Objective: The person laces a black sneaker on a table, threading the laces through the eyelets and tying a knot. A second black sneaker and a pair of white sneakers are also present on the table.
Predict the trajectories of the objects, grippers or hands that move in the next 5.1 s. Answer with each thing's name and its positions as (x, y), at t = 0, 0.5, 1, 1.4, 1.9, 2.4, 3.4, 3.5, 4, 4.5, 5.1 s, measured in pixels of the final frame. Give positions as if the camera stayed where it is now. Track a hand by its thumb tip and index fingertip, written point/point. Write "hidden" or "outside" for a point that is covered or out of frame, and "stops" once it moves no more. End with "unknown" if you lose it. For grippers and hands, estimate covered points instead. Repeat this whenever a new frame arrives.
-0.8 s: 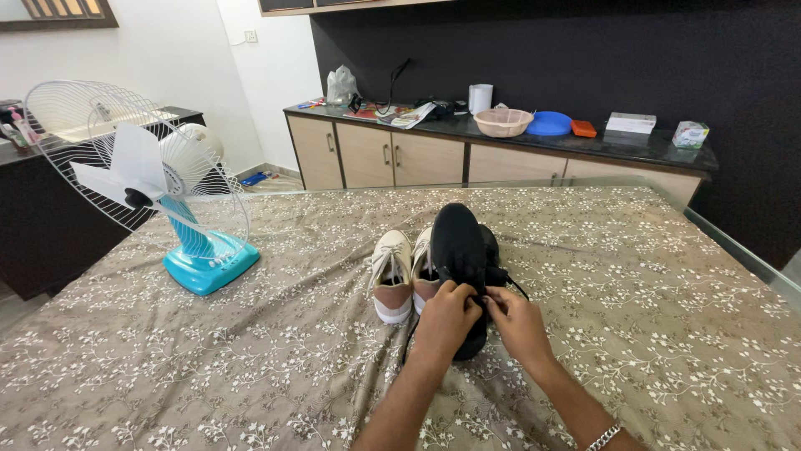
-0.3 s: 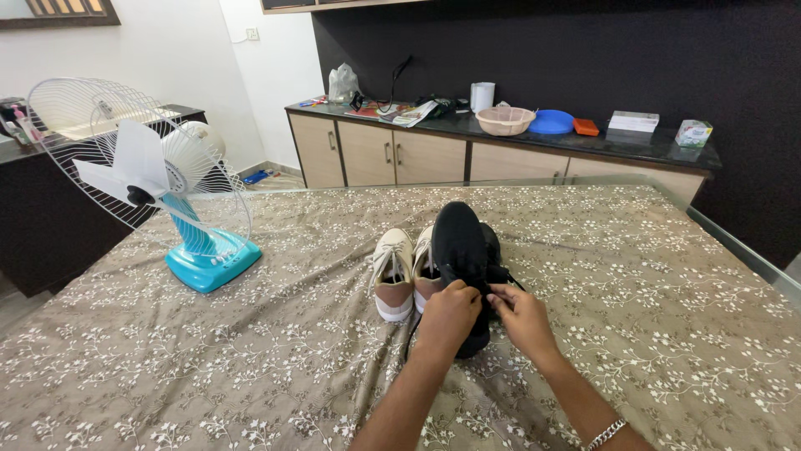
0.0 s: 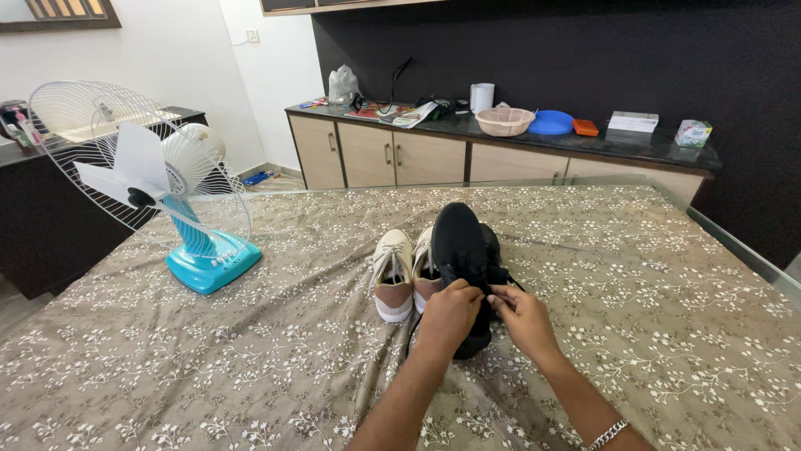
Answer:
black sneaker: (461, 268) (461, 269) (462, 276) (462, 277) (460, 278) (464, 282) (464, 279) (465, 283) (463, 282) (462, 282) (469, 302)
black shoelace: (484, 294) (488, 294) (589, 316) (526, 328) (521, 273) (483, 228) (479, 274) (469, 285) (469, 294) (469, 291) (473, 280)
left hand: (481, 296)/(480, 297) (492, 312)/(480, 292) (486, 315)/(440, 275) (440, 296)/(417, 292) (432, 270)/(443, 282) (459, 225)/(457, 230) (373, 250)/(361, 267) (356, 275)/(348, 280) (460, 307)/(444, 296) (446, 277)/(456, 290) (433, 255)/(443, 273)
right hand: (489, 298)/(490, 287) (495, 295)/(494, 291) (737, 336)/(727, 328) (601, 305)/(612, 311) (531, 256)/(523, 257) (469, 234)/(462, 244) (547, 258)/(524, 275) (548, 273)/(532, 295) (498, 318)/(504, 313) (498, 308)/(502, 303) (528, 252)/(515, 267)

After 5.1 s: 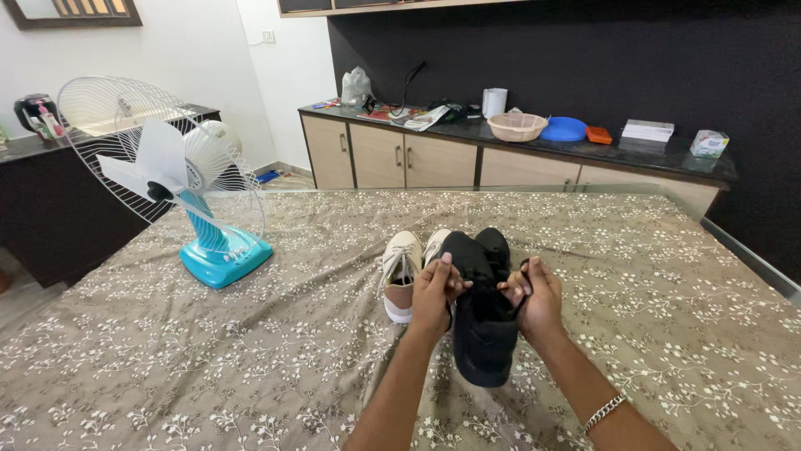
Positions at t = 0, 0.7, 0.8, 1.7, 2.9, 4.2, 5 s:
black sneaker: (478, 307) (474, 315) (475, 315) (476, 320) (472, 323) (536, 272) (540, 276)
black shoelace: (483, 286) (484, 285) (484, 288) (493, 292) (483, 324) (533, 254) (537, 259)
left hand: (444, 258)/(452, 277) (475, 282)/(479, 277) (481, 285)/(479, 281) (492, 306)/(493, 290) (433, 265)/(414, 267) (426, 290)/(418, 290) (345, 317)/(368, 273)
right hand: (539, 259)/(525, 273) (496, 278)/(489, 278) (493, 279)/(488, 283) (503, 284)/(497, 287) (518, 366)/(521, 348) (540, 293)/(544, 264) (710, 321)/(662, 278)

